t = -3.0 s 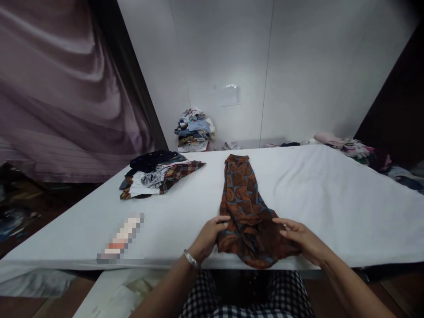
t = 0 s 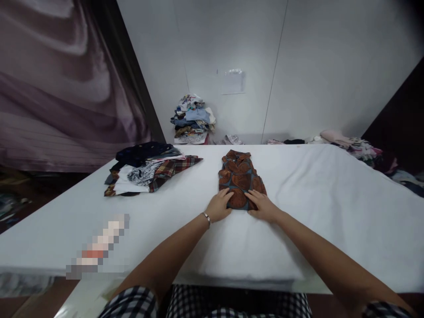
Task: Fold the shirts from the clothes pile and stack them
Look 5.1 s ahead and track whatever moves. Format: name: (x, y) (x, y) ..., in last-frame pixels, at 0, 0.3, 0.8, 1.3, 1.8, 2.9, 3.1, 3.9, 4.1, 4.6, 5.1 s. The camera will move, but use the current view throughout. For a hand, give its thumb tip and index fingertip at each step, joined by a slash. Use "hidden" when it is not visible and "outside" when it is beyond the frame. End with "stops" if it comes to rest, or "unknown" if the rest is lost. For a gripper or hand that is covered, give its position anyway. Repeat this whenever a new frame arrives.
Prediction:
brown and blue patterned shirt: (240, 182) (240, 180) (245, 223) (247, 226) (245, 223) (245, 222) (245, 223) (245, 228) (244, 226) (244, 223) (243, 221)
left hand: (231, 209)/(233, 194) (230, 205)/(237, 202) (233, 275)/(236, 249) (228, 217)/(230, 214) (227, 217)/(225, 209) (228, 196)/(228, 194) (230, 194)/(230, 193) (228, 173)/(225, 166) (225, 171)/(224, 170) (225, 175)/(222, 171) (224, 206)/(226, 201)
right hand: (249, 211)/(245, 194) (256, 208)/(243, 199) (273, 279)/(258, 254) (260, 216)/(261, 204) (263, 219)/(262, 204) (256, 200)/(252, 195) (245, 194)/(243, 187) (247, 173)/(250, 167) (246, 169)/(245, 165) (245, 177)/(244, 171) (269, 198)/(265, 195)

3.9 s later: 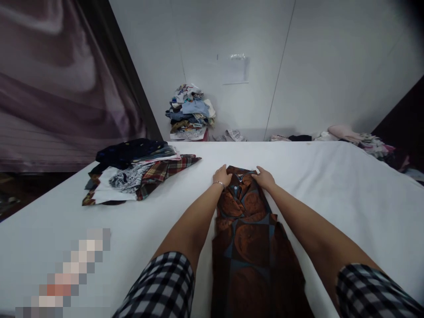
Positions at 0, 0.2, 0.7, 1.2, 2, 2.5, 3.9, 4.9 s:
left hand: (231, 175)/(226, 167) (227, 172)/(225, 171) (227, 179)/(224, 173) (228, 222)/(230, 215) (224, 258)/(222, 239) (232, 274)/(230, 253) (218, 311)/(233, 294) (223, 232)/(221, 225)
right hand: (253, 175)/(256, 167) (251, 170)/(250, 165) (251, 181)/(250, 173) (284, 212)/(278, 206) (287, 227)/(286, 214) (276, 239)/(272, 220) (302, 313)/(278, 281) (267, 228)/(267, 210)

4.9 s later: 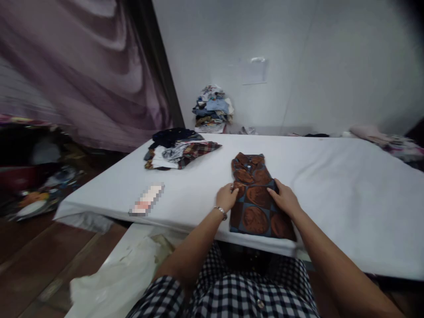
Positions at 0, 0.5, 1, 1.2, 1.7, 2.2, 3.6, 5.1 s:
brown and blue patterned shirt: (257, 197) (259, 198) (259, 193) (256, 197) (257, 196) (257, 195) (253, 170) (252, 171)
left hand: (238, 189)/(237, 187) (239, 192)/(238, 189) (242, 191)/(239, 188) (239, 190)/(239, 189) (229, 194)/(231, 187) (231, 229)/(240, 223) (230, 163)/(229, 166) (239, 171)/(237, 174)
right hand: (270, 188)/(272, 179) (263, 195)/(266, 179) (257, 203)/(254, 196) (255, 199)/(253, 189) (277, 201)/(270, 189) (293, 239)/(279, 221) (280, 166)/(279, 167) (265, 168)/(266, 170)

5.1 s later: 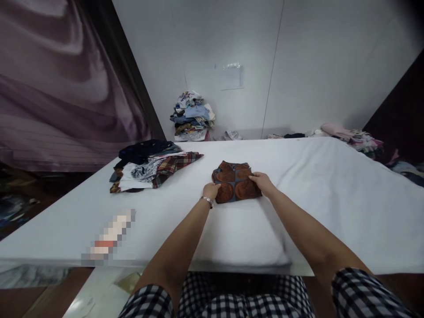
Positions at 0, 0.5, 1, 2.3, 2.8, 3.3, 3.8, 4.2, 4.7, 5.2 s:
brown and blue patterned shirt: (235, 183) (236, 183) (233, 180) (235, 185) (240, 195) (238, 198) (239, 198) (240, 199) (239, 190) (240, 204)
left hand: (222, 183)/(220, 188) (218, 185)/(218, 187) (255, 190)/(253, 191) (222, 187)/(220, 188) (225, 187)/(218, 187) (221, 204)/(216, 211) (220, 193)/(213, 194) (228, 190)/(226, 191) (228, 179)/(226, 173) (223, 218)/(227, 211)
right hand: (248, 178)/(249, 180) (262, 188)/(262, 190) (258, 189)/(257, 192) (246, 187)/(245, 182) (253, 190)/(260, 182) (255, 206)/(256, 190) (256, 196)/(265, 184) (248, 194)/(250, 194) (252, 179)/(249, 172) (258, 215)/(257, 215)

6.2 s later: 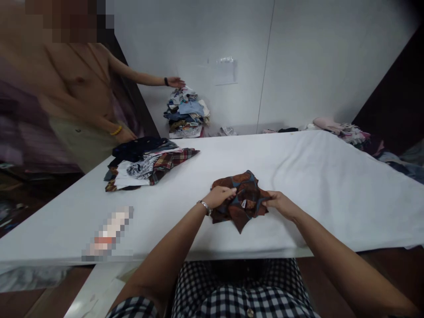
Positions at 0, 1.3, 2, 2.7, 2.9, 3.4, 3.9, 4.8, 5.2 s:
left hand: (235, 189)/(234, 197) (224, 194)/(225, 194) (219, 190)/(218, 199) (218, 191)/(219, 199) (216, 187)/(216, 194) (218, 191)/(218, 195) (215, 190)/(216, 194) (216, 207)/(217, 203) (228, 195)/(226, 183)
right hand: (263, 204)/(256, 200) (251, 185)/(249, 177) (255, 191)/(254, 184) (257, 194)/(257, 183) (260, 184)/(260, 174) (260, 187)/(258, 181) (253, 185)/(252, 178) unknown

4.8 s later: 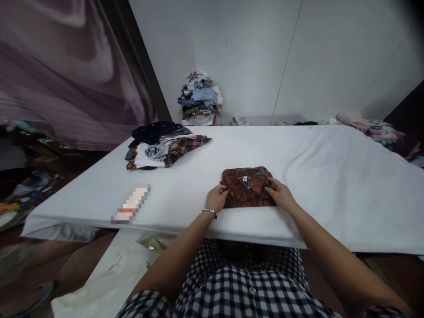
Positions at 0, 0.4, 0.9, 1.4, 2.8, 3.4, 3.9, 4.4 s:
brown and blue patterned shirt: (248, 187) (248, 189) (249, 189) (248, 190) (242, 194) (245, 207) (253, 210) (255, 209)
left hand: (226, 193)/(226, 189) (239, 182)/(237, 171) (242, 183)/(238, 174) (244, 184)/(240, 175) (228, 190)/(228, 190) (235, 205)/(233, 197) (242, 214)/(245, 213) (235, 200)/(232, 195)

